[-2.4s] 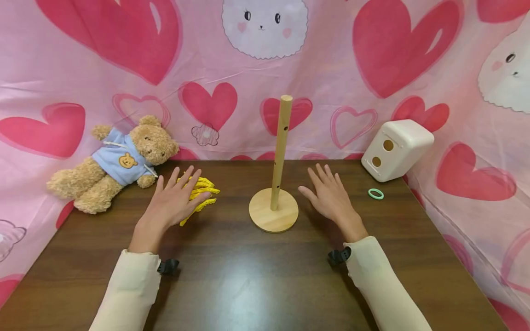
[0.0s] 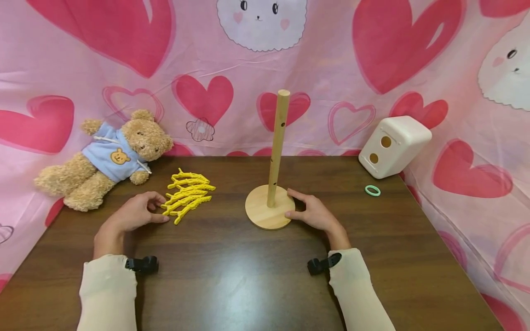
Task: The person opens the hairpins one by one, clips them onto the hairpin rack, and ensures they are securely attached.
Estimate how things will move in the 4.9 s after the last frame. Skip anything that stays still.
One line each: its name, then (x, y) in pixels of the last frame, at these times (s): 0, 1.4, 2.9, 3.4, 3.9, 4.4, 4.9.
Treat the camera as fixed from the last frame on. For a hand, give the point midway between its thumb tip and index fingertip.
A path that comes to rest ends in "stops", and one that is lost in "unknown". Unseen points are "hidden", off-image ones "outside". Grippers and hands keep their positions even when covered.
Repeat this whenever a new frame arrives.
yellow hair clip: (183, 203) (187, 179) (231, 176) (245, 175) (256, 173) (265, 175) (273, 176)
left hand: (165, 212) (171, 176) (217, 178) (232, 176) (241, 174) (251, 175) (259, 176)

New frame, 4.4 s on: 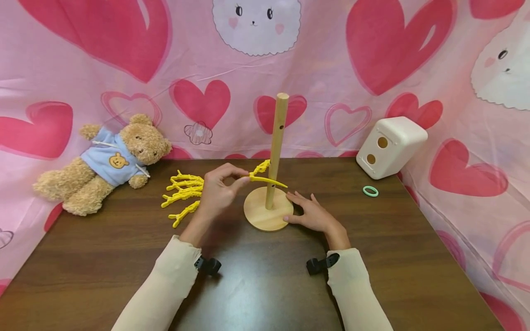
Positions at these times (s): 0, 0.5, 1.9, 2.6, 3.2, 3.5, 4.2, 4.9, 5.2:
left hand: (248, 177) (256, 178) (251, 180) (217, 183) (193, 190) (179, 198) (176, 214) (176, 222) (175, 219)

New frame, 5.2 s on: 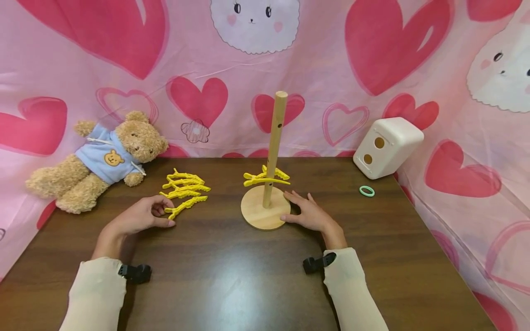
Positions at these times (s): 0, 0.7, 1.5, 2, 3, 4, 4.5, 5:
yellow hair clip: (186, 205) (194, 195) (207, 182) (214, 173) (240, 168) (266, 173) stops
left hand: (171, 218) (175, 195) (185, 185) (196, 177) (224, 172) (250, 176) stops

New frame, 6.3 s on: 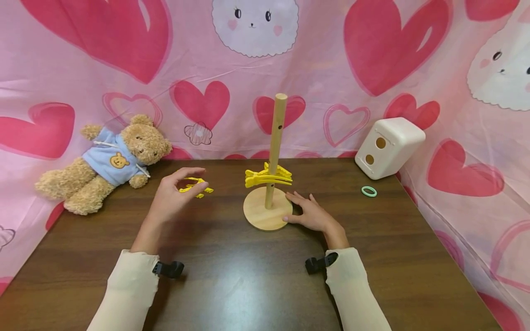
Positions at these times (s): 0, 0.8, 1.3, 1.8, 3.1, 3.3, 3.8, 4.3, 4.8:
yellow hair clip: (182, 195) (182, 195) (182, 195) (182, 195) (184, 195) (184, 194) (188, 189) (198, 183) (203, 180)
left hand: (203, 178) (170, 182) (166, 189) (167, 194) (168, 201) (166, 198) (168, 190) (177, 187) (181, 185)

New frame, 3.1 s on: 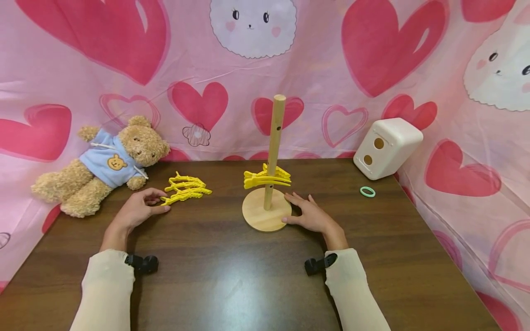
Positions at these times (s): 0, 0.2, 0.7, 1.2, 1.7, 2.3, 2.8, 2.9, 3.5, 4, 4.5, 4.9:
yellow hair clip: (182, 197) (182, 195) (186, 191) (195, 185) (198, 181) (208, 175) (214, 169) (216, 169) (225, 166) (245, 168) (260, 169) (265, 170)
left hand: (166, 202) (164, 200) (166, 192) (175, 188) (179, 186) (189, 180) (195, 175) (198, 175) (211, 171) (232, 173) (249, 173) (253, 173)

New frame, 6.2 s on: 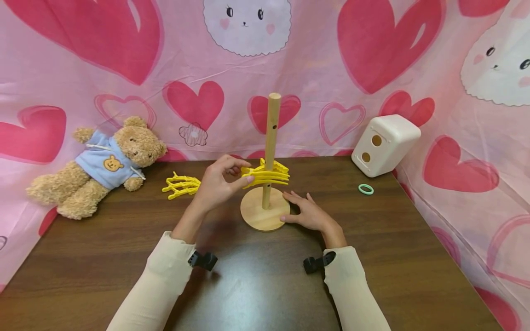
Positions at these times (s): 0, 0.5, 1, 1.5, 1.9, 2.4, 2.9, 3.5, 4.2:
yellow hair clip: (186, 191) (186, 191) (186, 191) (186, 191) (186, 191) (191, 191) (193, 191) (196, 189) (204, 182)
left hand: (250, 173) (225, 171) (168, 170) (165, 188) (170, 192) (174, 194) (174, 196) (179, 196) (186, 186)

